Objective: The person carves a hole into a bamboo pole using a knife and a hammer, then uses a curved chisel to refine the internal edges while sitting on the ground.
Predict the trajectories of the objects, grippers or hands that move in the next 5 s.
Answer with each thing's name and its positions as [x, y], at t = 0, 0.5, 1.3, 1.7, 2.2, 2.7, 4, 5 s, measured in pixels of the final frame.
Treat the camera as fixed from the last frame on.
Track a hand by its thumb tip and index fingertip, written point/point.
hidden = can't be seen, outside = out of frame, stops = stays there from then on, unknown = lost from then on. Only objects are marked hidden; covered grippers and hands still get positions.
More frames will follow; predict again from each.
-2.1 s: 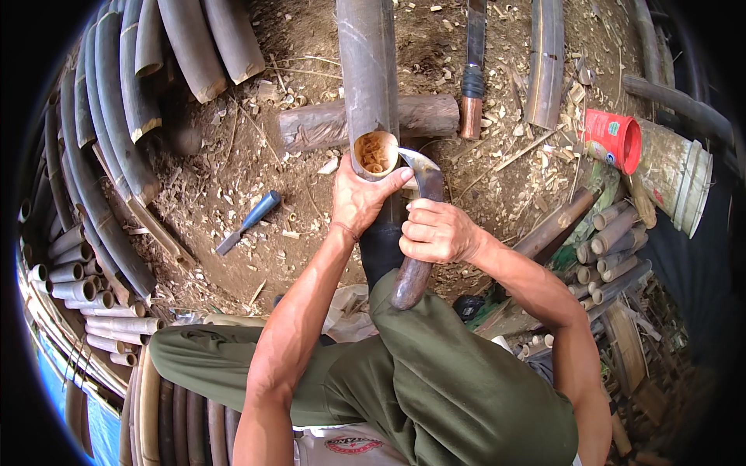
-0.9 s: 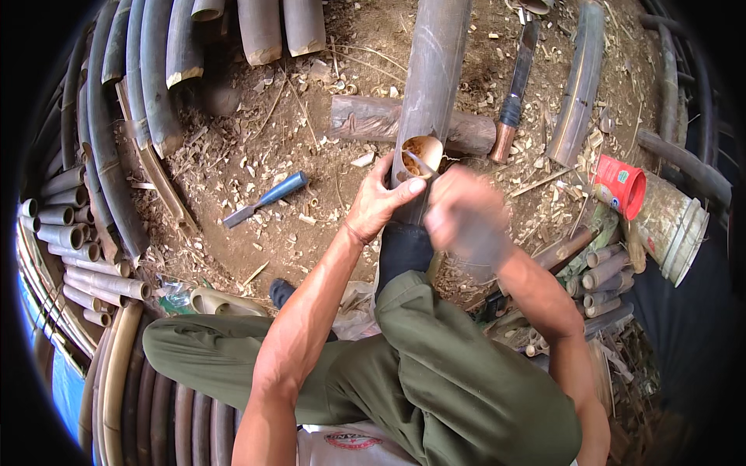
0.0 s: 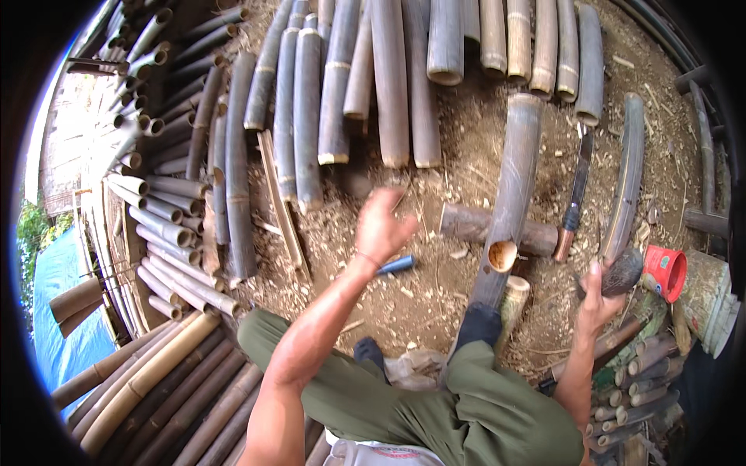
curved carving knife with dark wooden handle: [613, 277] [578, 291] [570, 318] stops
brown bamboo tube with tapered end: [390, 79] [384, 57] [424, 224] [489, 253] [610, 328] [569, 350] [562, 360] [559, 350]
green wooden club mallet: [511, 312] [511, 312] [511, 312] [506, 303] [545, 334] hidden hidden [642, 451]
left hand: [411, 214]/[402, 194] [410, 148]/[379, 140] [441, 153]/[435, 137] [550, 288]/[517, 181] [600, 383]/[647, 287] [580, 389]/[625, 351] [571, 399]/[611, 366] [555, 386]/[602, 334]
right hand: [592, 269]/[601, 259] [560, 306]/[586, 295] [439, 340]/[447, 306] [482, 354]/[507, 344] [499, 374]/[528, 364] outside outside unknown

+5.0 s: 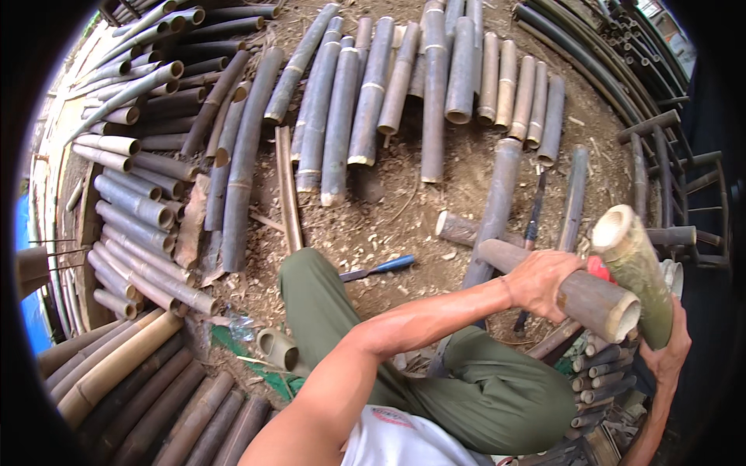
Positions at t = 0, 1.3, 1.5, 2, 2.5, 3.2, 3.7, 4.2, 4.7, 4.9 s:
curved carving knife with dark wooden handle: [521, 318] [581, 308] [590, 306] hidden hidden [527, 328] stops
long grey bamboo pole with carved hole: [488, 239] [488, 239] [488, 239] [488, 239] [488, 239] [488, 239] [477, 290] [479, 306] [486, 323] [470, 304]
brown bamboo tube with tapered end: [557, 285] [551, 285] [541, 273] [568, 289] [562, 299] [500, 225] [420, 241] [407, 296] [414, 318] [404, 314]
green wooden club mallet: [639, 280] [525, 309] [514, 311] stops
left hand: [560, 313]/[582, 266] [644, 317]/[624, 310] [609, 351]/[621, 296] [628, 344]/[631, 304] [615, 350]/[629, 301] [574, 247]/[572, 224] [317, 232]/[313, 188] [315, 300]/[322, 268] [309, 330]/[310, 314] [297, 327]/[296, 312]
right hand: [651, 330]/[674, 291] [565, 286]/[570, 281] [583, 304]/[590, 291] [564, 297]/[575, 283] [543, 301]/[556, 287] [447, 376]/[465, 359] [438, 378]/[457, 363] [447, 403]/[464, 391] [471, 382]/[486, 369] [463, 320]/[476, 309]

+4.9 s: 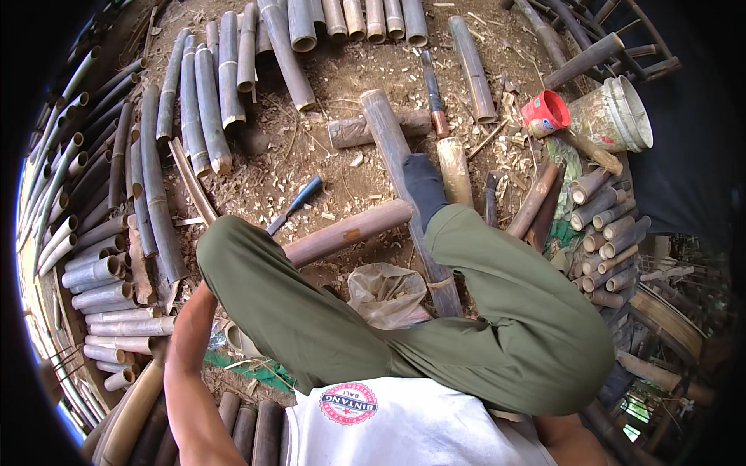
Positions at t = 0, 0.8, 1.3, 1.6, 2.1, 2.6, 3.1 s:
long grey bamboo pole with carved hole: [410, 200] [400, 178] [398, 180] [398, 178] [399, 178] [399, 176] [398, 172]
long machete with copper-coloured handle: [434, 96] [434, 96] [465, 88] [459, 66] [434, 81] [427, 82] [625, 120]
left hand: [253, 304]/[251, 293] [274, 138]/[260, 155] [387, 111]/[359, 135] [383, 107]/[360, 127] [385, 107]/[361, 129] [384, 106]/[361, 129] [311, 119]/[294, 133]
right hand: [418, 224]/[428, 208] [449, 131]/[463, 123] [469, 110]/[468, 106] [481, 81]/[480, 92] [453, 83]/[473, 88] [447, 82]/[470, 85] [638, 130]/[640, 126]

